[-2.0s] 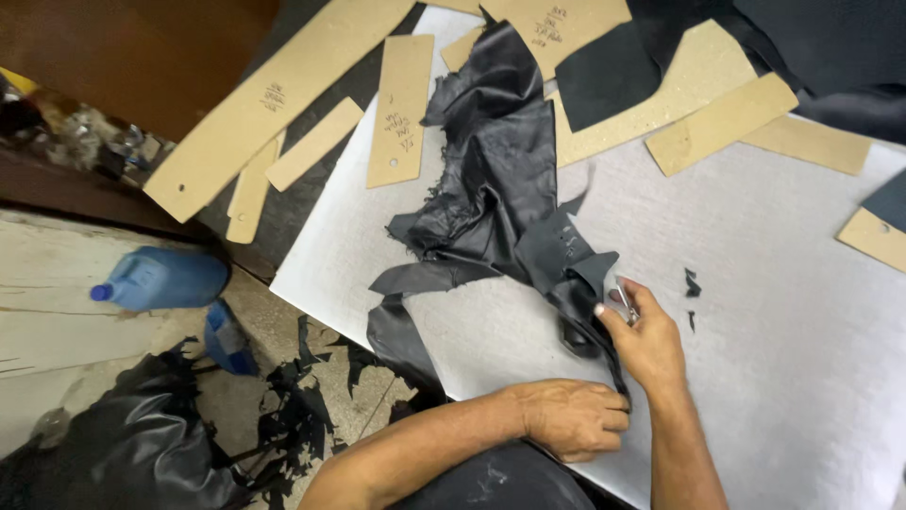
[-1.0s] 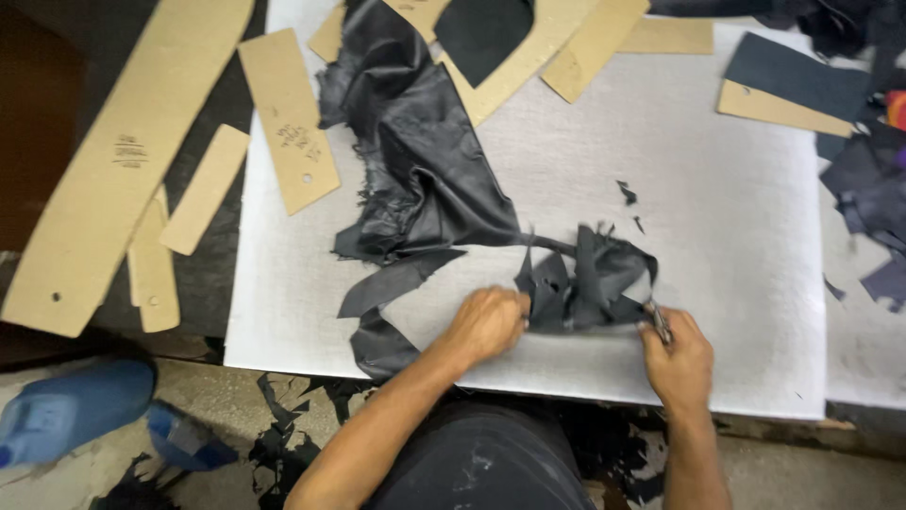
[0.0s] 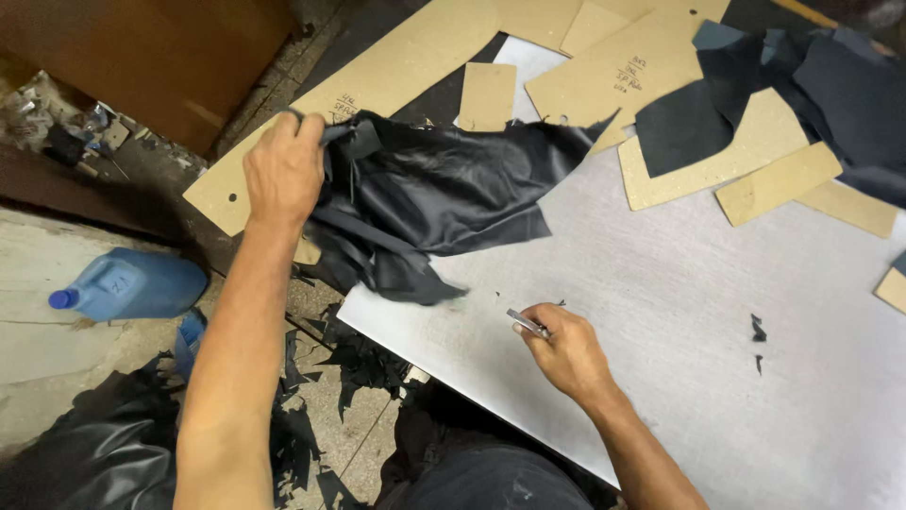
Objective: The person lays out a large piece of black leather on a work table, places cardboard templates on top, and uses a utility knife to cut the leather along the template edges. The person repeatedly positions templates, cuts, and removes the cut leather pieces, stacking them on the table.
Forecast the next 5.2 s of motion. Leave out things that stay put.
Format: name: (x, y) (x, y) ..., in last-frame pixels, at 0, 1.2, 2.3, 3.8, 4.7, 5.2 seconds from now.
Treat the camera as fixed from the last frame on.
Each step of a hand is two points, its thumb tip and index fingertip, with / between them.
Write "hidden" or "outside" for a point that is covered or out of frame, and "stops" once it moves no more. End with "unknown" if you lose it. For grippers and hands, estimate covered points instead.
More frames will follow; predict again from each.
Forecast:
ragged black leather offcut: (425, 191) (353, 155) stops
metal utility knife: (529, 324) hidden outside stops
large black leather hide: hidden (696, 112) (663, 359) (663, 348) (656, 347) (658, 342)
left hand: (319, 145)/(325, 129) (546, 142)/(549, 146) (616, 404)/(626, 338) (623, 267)/(627, 223) (594, 209)/(576, 206) (597, 221)/(599, 200)
right hand: (520, 331)/(523, 329) outside (776, 420)/(803, 438) (568, 387)/(577, 333) (630, 328)/(660, 284) (570, 323)/(619, 289)

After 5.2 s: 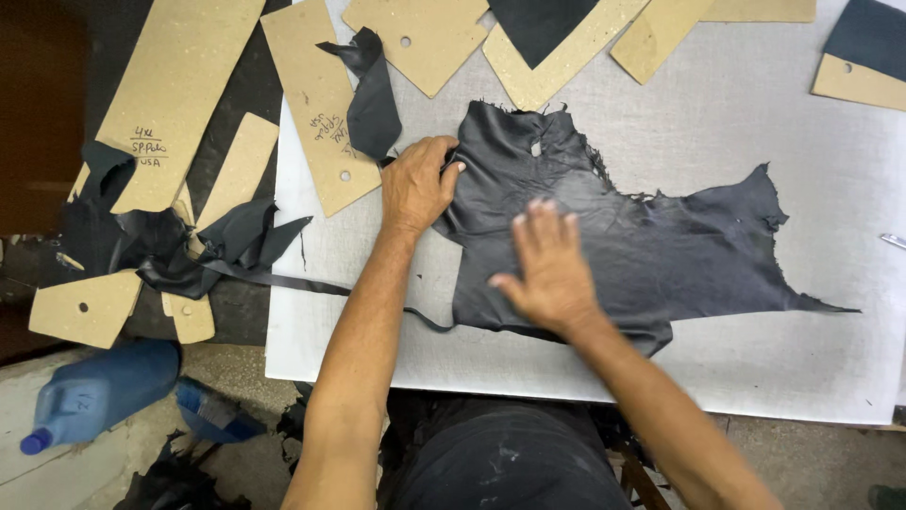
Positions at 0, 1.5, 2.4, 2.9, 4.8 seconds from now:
large black leather hide: (580, 248) (637, 262) stops
left hand: (461, 162)/(450, 140) (610, 216)/(596, 169) outside outside outside
right hand: (489, 275)/(522, 213) outside outside outside outside

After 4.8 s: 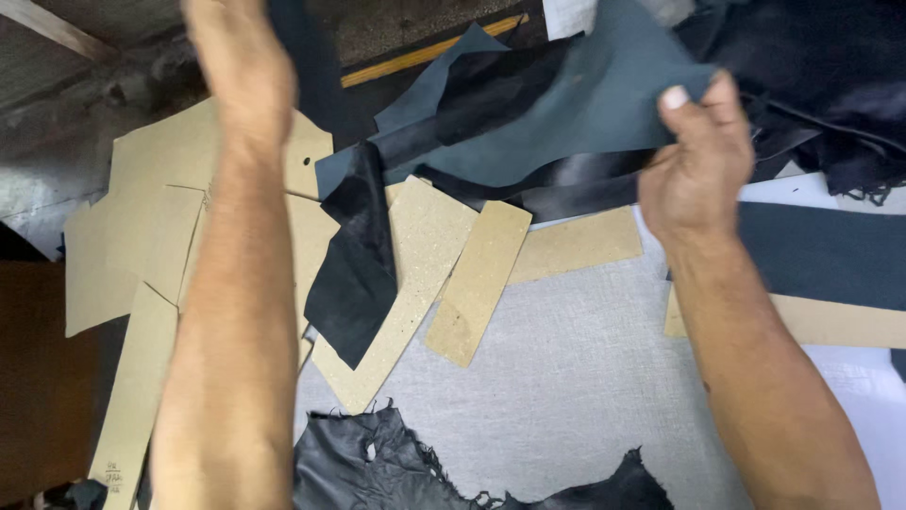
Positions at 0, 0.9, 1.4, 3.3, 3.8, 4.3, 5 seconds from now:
broad dark leather panel: (309, 64) hidden hidden (443, 170) (443, 170) hidden hidden
long black leather panel with gray-blue backing: (580, 106) outside outside hidden hidden outside outside
right hand: (673, 93)/(677, 79) outside/(386, 495) outside outside/(629, 505) outside/(627, 501) outside outside

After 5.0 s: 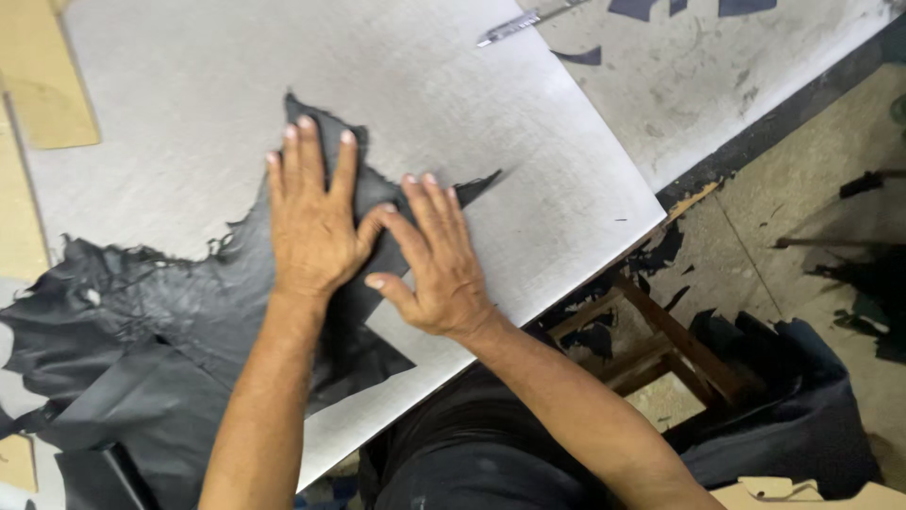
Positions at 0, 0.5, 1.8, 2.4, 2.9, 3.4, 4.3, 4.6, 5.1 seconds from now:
long black leather panel with gray-blue backing: (120, 432) (120, 432) (120, 432) (120, 432) (120, 432) (120, 432) (117, 470) (83, 502) (90, 509)
left hand: (393, 210)/(345, 140) (381, 192)/(316, 123) (411, 202)/(372, 172) (477, 259)/(455, 205) (394, 383)/(349, 333) (313, 464)/(301, 440) (187, 500)/(168, 477) (191, 477)/(149, 463) (77, 471)/(30, 456)
right hand: (375, 277)/(393, 206) (381, 295)/(387, 223) (434, 264)/(407, 220) (462, 247)/(451, 220) (423, 240)/(424, 217) (432, 221)/(432, 212) (446, 208)/(447, 200) (440, 210)/(441, 200) (425, 180)/(436, 175)

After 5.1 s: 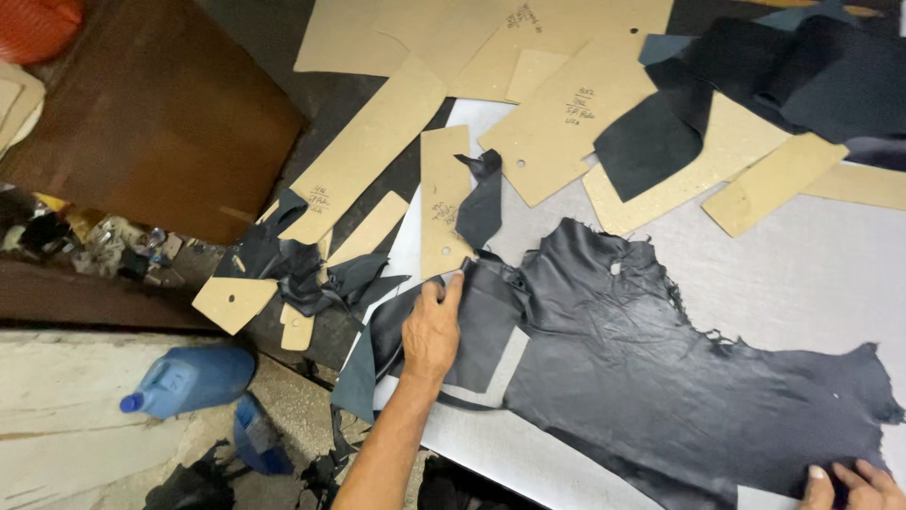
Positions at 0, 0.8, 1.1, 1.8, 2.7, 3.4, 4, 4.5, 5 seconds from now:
large black leather hide: (658, 375) (658, 375) (658, 375) (658, 375) (658, 375) (658, 375) (614, 321) (595, 318) (599, 317)
long black leather panel with gray-blue backing: (439, 333) (409, 313) stops
wide notched cardboard template: (566, 122) (553, 153) (498, 150) (570, 323) (715, 484) (696, 423) (697, 417) (691, 416) (688, 415)
left hand: (448, 305)/(457, 274) (513, 189)/(482, 139) (471, 91)/(462, 102) (565, 439)/(553, 405) outside/(576, 501) (632, 406)/(619, 362) (780, 490)/(781, 429) (770, 499)/(770, 437) (760, 499)/(764, 430)
right hand: (814, 449)/(827, 457) (809, 499)/(836, 502) (803, 483)/(822, 490) outside/(797, 492) (846, 501)/(829, 473) (793, 457)/(810, 438) (792, 382)/(792, 353) (757, 378)/(762, 359) (850, 356)/(851, 342)

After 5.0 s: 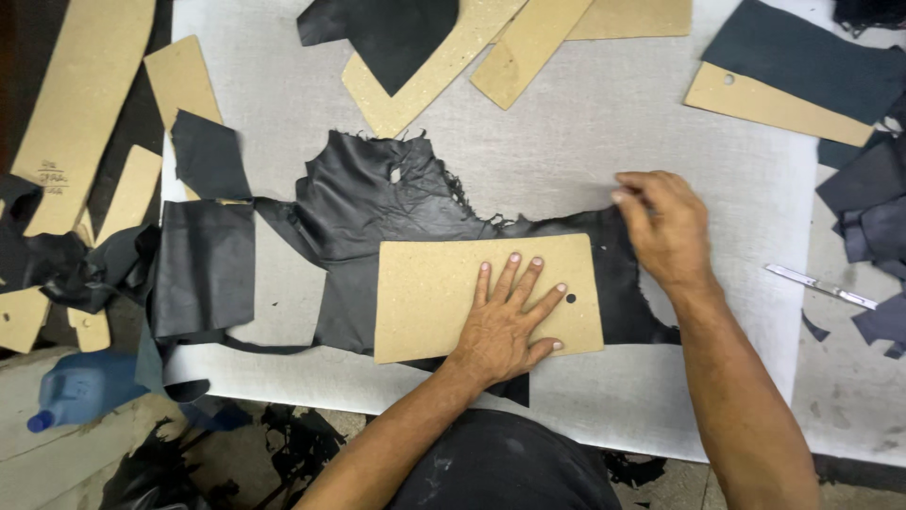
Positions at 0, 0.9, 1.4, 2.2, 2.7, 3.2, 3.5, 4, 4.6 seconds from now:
metal utility knife: (821, 286) (821, 286) (821, 286) (821, 286) (815, 249) (413, 232) (401, 234) (638, 220) (597, 235)
large black leather hide: (411, 220) (391, 215) stops
wide notched cardboard template: (487, 297) (507, 287) (506, 286) (505, 282) (490, 291) (476, 282) (482, 281) (493, 294) (481, 283)
left hand: (562, 349)/(563, 287) (387, 368)/(391, 345) (398, 364)/(402, 345) (400, 356)/(398, 334) (458, 327)/(429, 282) (474, 325)/(431, 261) (476, 326)/(437, 263) (485, 329)/(457, 255) (583, 318)/(571, 233)
right hand: (615, 199)/(618, 184) (605, 341)/(607, 329) (606, 334)/(610, 319) (633, 331)/(640, 310) (805, 275)/(809, 257) (439, 248)/(412, 230) (425, 252)/(399, 231) (680, 244)/(653, 217) (604, 252)/(601, 225)

